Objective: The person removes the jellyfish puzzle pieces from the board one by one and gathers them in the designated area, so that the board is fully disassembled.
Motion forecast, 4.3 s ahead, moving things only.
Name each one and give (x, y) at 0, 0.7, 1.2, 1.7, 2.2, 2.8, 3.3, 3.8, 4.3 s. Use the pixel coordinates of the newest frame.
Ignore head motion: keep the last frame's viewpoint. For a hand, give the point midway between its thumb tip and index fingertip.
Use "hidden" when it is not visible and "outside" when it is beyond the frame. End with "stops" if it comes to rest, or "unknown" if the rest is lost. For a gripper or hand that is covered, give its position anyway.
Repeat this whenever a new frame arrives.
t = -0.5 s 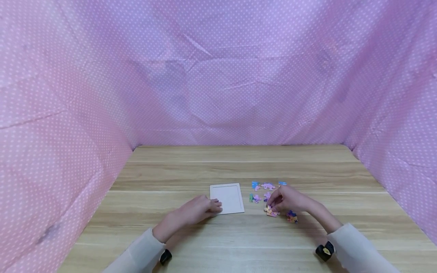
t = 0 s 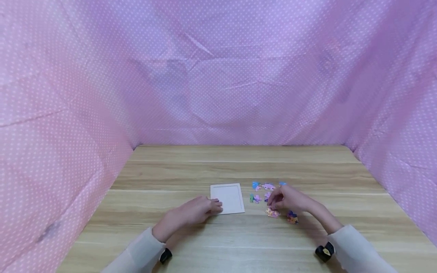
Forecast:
yellow corner puzzle piece with blue tab: hidden (219, 205) (219, 205) (219, 205) (219, 205) (215, 197) (219, 195) (233, 198) (252, 211)
left hand: (219, 213) (214, 214) (213, 214) (214, 215) (212, 214) (209, 208) (208, 209) (211, 211) (213, 214)
right hand: (270, 209) (250, 200) (232, 197) (225, 197) (215, 204) (212, 198) (218, 196) (232, 195) (250, 209)

